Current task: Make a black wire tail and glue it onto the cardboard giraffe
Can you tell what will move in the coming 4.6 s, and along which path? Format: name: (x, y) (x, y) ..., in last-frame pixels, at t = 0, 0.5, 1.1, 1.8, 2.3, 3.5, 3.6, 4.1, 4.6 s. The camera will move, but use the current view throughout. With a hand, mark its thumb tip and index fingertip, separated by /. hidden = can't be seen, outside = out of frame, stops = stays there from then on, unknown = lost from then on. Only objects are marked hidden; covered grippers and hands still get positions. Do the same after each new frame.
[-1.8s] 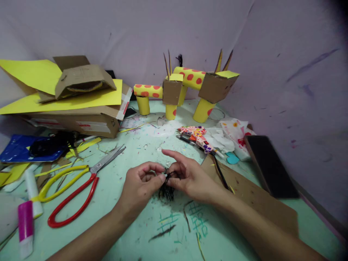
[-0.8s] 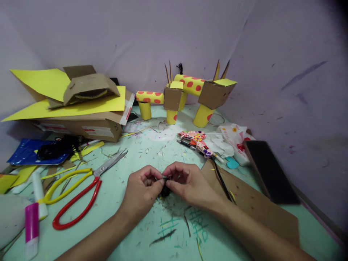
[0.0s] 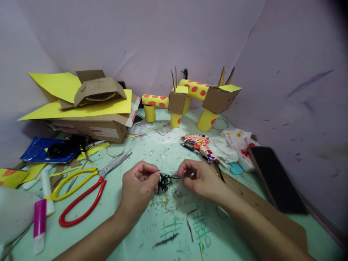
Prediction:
black wire tassel: (164, 182) (165, 183) (170, 185) (172, 187) (170, 187) (170, 186) (169, 187) (170, 189) (173, 188)
left hand: (161, 173)/(157, 173) (164, 172)/(159, 173) (167, 175)/(163, 174) (172, 181)/(166, 175) (172, 182)/(166, 177) (169, 178)/(159, 174) (170, 179)/(159, 175) (170, 180)/(161, 175) (172, 182)/(166, 179)
right hand: (186, 183)/(179, 179) (180, 167)/(179, 155) (173, 175)/(173, 174) (169, 180)/(173, 177) (165, 183)/(170, 179) (169, 177)/(166, 176) (168, 178)/(165, 178) (167, 178)/(167, 179) (169, 176)/(170, 181)

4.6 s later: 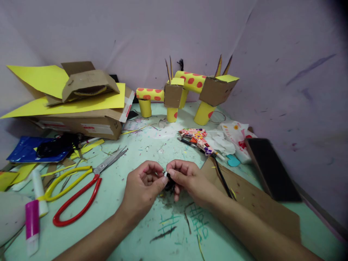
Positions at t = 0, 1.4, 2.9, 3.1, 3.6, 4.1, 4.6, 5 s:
left hand: (168, 177)/(162, 174) (166, 175)/(165, 176) (148, 171)/(148, 175) (149, 170)/(147, 174) (154, 170)/(148, 177) (155, 170)/(148, 177) (159, 177)/(166, 171) (162, 183)/(170, 182)
right hand: (165, 171)/(167, 176) (168, 173)/(170, 173) (167, 181)/(170, 179) (165, 179)/(169, 177) (163, 183)/(166, 184) (166, 171)/(168, 172) (166, 176)/(168, 176) (165, 182)/(168, 182)

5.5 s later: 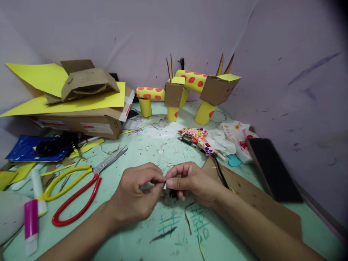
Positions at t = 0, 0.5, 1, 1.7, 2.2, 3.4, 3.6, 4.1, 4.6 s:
black wire tassel: (172, 191) (176, 189) (173, 180) (169, 179) (169, 181) (175, 187) (172, 189) (169, 184) (166, 189)
left hand: (161, 181)/(167, 188) (162, 182)/(170, 187) (159, 171)/(157, 173) (163, 177)/(163, 176) (164, 177)/(164, 177) (160, 179)/(169, 183) (162, 177)/(162, 187) (162, 172)/(161, 170) (158, 175)/(159, 183)
right hand: (165, 184)/(165, 182) (165, 185)/(168, 185) (167, 176)/(169, 176) (167, 173)/(166, 176) (164, 174)/(166, 175) (165, 178)/(167, 181) (163, 179)/(166, 181) (166, 178)/(162, 178) (163, 180)/(157, 180)

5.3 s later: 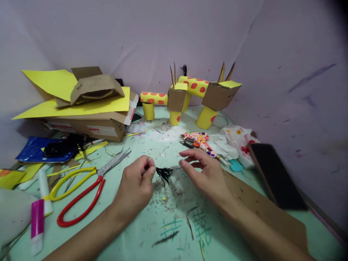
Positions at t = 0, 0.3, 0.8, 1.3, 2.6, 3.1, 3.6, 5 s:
black wire tassel: (164, 174) (167, 188) (164, 176) (164, 176) (169, 177) (166, 169) (173, 171) (180, 177)
left hand: (154, 167)/(153, 174) (160, 176)/(162, 186) (153, 167)/(154, 175) (152, 166)/(153, 175) (163, 173)/(161, 179) (158, 163)/(155, 170) (167, 170)/(162, 176) (171, 175)/(168, 186)
right hand: (181, 163)/(178, 155) (167, 181)/(160, 191) (179, 172)/(178, 164) (179, 174)/(179, 164) (170, 180)/(169, 167) (190, 154)/(190, 151) (179, 167)/(180, 165) (177, 182)/(167, 180)

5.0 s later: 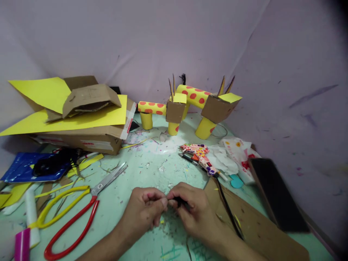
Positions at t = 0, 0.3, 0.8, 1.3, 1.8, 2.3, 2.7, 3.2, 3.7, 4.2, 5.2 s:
black wire tassel: (179, 201) (179, 203) (174, 187) (173, 190) (174, 192) (167, 182) (171, 192) (173, 189) (168, 183) (170, 185) (166, 182)
left hand: (170, 199)/(167, 210) (166, 201)/(164, 210) (165, 189)/(162, 197) (163, 195)/(160, 201) (167, 198)/(162, 204) (159, 186)/(155, 192) (162, 193)/(159, 200) (162, 192)/(160, 199) (160, 185)/(156, 190) (159, 188)/(157, 193) (158, 181)/(156, 187)
right hand: (176, 205)/(166, 204) (176, 204)/(164, 206) (168, 198)/(167, 187) (181, 186)/(183, 183) (173, 199)/(173, 191) (193, 171)/(196, 162) (174, 197)/(176, 189) (176, 193)/(175, 177) (190, 169)/(190, 164) (185, 180)/(189, 177) (196, 173)/(191, 185)

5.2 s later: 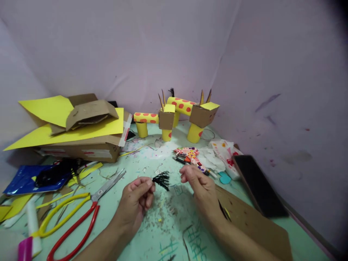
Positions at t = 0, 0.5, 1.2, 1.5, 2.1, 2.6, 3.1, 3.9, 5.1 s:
black wire tassel: (161, 180) (163, 194) (170, 200) (169, 198) (167, 203) (167, 203) (165, 202) (165, 205) (164, 204)
left hand: (154, 179)/(152, 185) (163, 195)/(161, 205) (161, 190)/(161, 203) (162, 191)/(161, 199) (165, 195)/(163, 199) (164, 194)/(164, 196) (166, 194)/(166, 197) (158, 197)/(162, 204) (157, 194)/(155, 202)
right hand: (185, 170)/(182, 180) (169, 197)/(158, 193) (166, 192)/(163, 193) (166, 192)/(163, 192) (166, 195)/(160, 196) (165, 195)/(160, 200) (166, 192)/(161, 199) (165, 196)/(164, 203) (166, 199)/(160, 198)

